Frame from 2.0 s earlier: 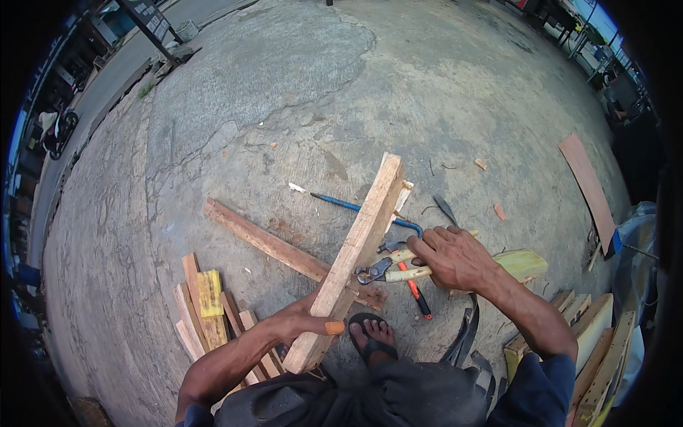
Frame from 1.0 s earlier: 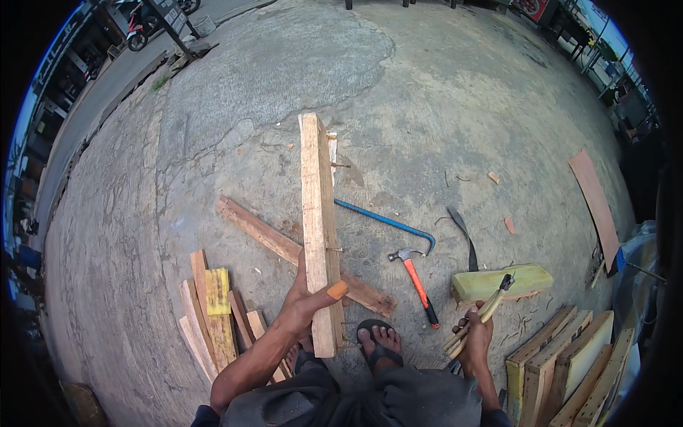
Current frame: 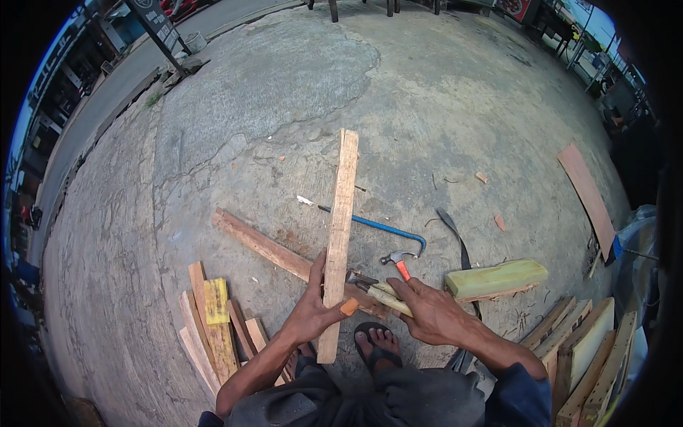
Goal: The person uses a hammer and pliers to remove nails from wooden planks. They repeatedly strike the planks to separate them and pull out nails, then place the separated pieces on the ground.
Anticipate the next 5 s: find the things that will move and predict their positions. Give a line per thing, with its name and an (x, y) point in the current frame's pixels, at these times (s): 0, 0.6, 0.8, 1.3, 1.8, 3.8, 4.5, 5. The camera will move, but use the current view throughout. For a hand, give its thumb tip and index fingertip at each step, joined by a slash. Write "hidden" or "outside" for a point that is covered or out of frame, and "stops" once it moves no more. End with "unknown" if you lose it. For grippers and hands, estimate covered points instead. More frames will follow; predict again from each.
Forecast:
thick light wooden plank: (338, 246) (329, 233) (342, 234) (244, 213) (291, 201) (329, 268) (333, 264) (337, 261)
yellow-handled pliers: (393, 300) (378, 294) (391, 287) (485, 313) (391, 308) (396, 271) (393, 266) (379, 264)
small white-painted wood strip: hidden hidden hidden (221, 134) (300, 113) hidden hidden hidden
left hand: (357, 307)/(325, 251) (347, 276)/(318, 241) (350, 277)/(323, 238) (251, 243)/(276, 226) (301, 252)/(300, 217) (349, 273)/(320, 229) (348, 271)/(322, 230) (352, 257)/(324, 225)
right hand: (406, 314)/(396, 281) (380, 314)/(383, 289) (393, 303)/(391, 269) (479, 308)/(480, 300) (415, 320)/(386, 286) (395, 287)/(399, 272) (388, 283)/(389, 264) (371, 279)/(374, 261)

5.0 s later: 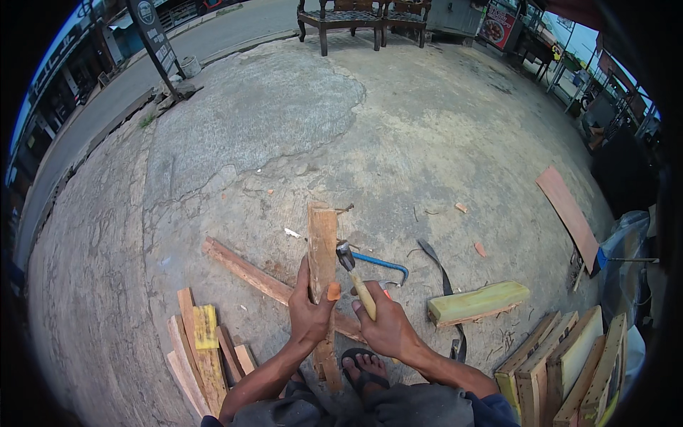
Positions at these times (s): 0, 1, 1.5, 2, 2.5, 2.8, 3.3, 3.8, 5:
thick light wooden plank: (323, 290) (313, 288) (308, 301) (339, 294) (320, 297) (345, 300) (339, 303) (301, 299) (328, 287)
yellow-handled pliers: (363, 292) (437, 324) (392, 287) (370, 286) (376, 283) (368, 292) (371, 288) (476, 330) (381, 274)
left hand: (338, 286)/(311, 257) (299, 293)/(327, 290) (314, 315)/(310, 300) (351, 300)/(328, 267) (337, 300)/(315, 258) (359, 302)/(335, 271) (349, 299)/(328, 270) (303, 302)/(315, 286) (344, 282)/(321, 248)
right hand: (356, 306)/(358, 289) (427, 337)/(427, 321) (390, 301)/(389, 269) (359, 294)/(367, 280) (362, 290)/(368, 268) (356, 298)/(364, 277) (360, 297)/(366, 272) (468, 321)/(464, 316) (370, 288)/(372, 268)

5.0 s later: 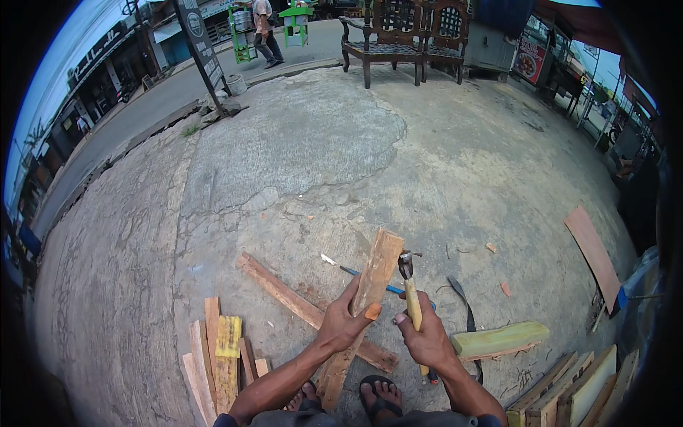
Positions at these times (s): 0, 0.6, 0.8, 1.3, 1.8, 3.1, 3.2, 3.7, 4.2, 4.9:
thick light wooden plank: (362, 312) (304, 286) (283, 280) (337, 368) (340, 343) (277, 306) (292, 294) (337, 273) stops
yellow-handled pliers: (413, 304) (396, 311) (467, 341) (434, 349) (389, 321) (401, 324) (392, 325) (380, 319) (381, 322) (391, 318)
small white-painted wood strip: hidden hidden hidden (358, 319) (364, 295) (408, 300) (387, 308) (361, 310) (357, 305) (355, 316)
left hand: (379, 308)/(359, 275) (290, 275)/(298, 259) (268, 296)/(267, 260) (297, 339)/(297, 334) (349, 361)/(344, 353) (277, 310)/(279, 304) (294, 298)/(280, 288) (347, 306)/(364, 323) (350, 307)/(348, 320) (342, 316)/(349, 335)
right hand: (402, 316)/(405, 298) (403, 322)/(407, 303) (487, 338)/(482, 334) (443, 379)/(441, 373) (394, 359)/(401, 335) (413, 353)/(415, 336) (404, 358)/(408, 338) (388, 363)/(390, 342) (385, 366)/(387, 347) (394, 377)/(389, 352)

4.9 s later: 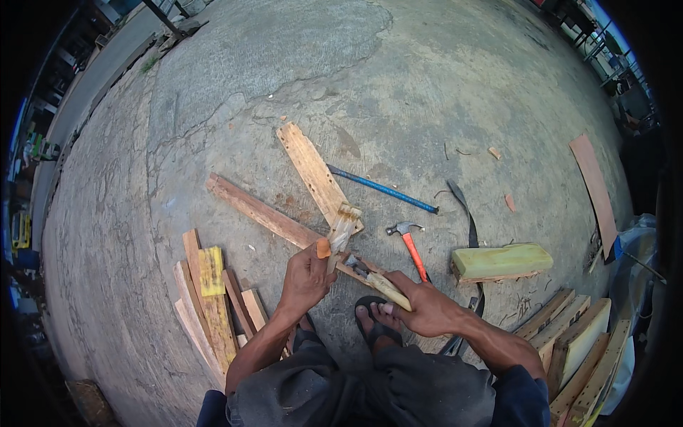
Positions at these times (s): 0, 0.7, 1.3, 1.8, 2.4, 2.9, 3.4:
yellow-handled pliers: (388, 289) (435, 292) (464, 273) (489, 317) (455, 314) (455, 314) hidden
orange-handled claw hammer: (414, 254) (414, 254) (414, 254) (414, 254) (416, 257) (395, 223) (403, 201)
small white-painted wood strip: (340, 235) (352, 233) (234, 206) (336, 218) (349, 203) (350, 204) (354, 203)
left hand: (324, 238)/(335, 257) (335, 229)/(345, 257) (245, 214)/(277, 233) (345, 235)/(336, 229) (348, 215)/(331, 213) stops
right hand: (391, 308)/(385, 277) (406, 313)/(392, 283) (448, 292)/(451, 271) (477, 322)/(479, 313) (414, 272)/(424, 261) (388, 239)/(395, 230) (389, 223)/(396, 211)

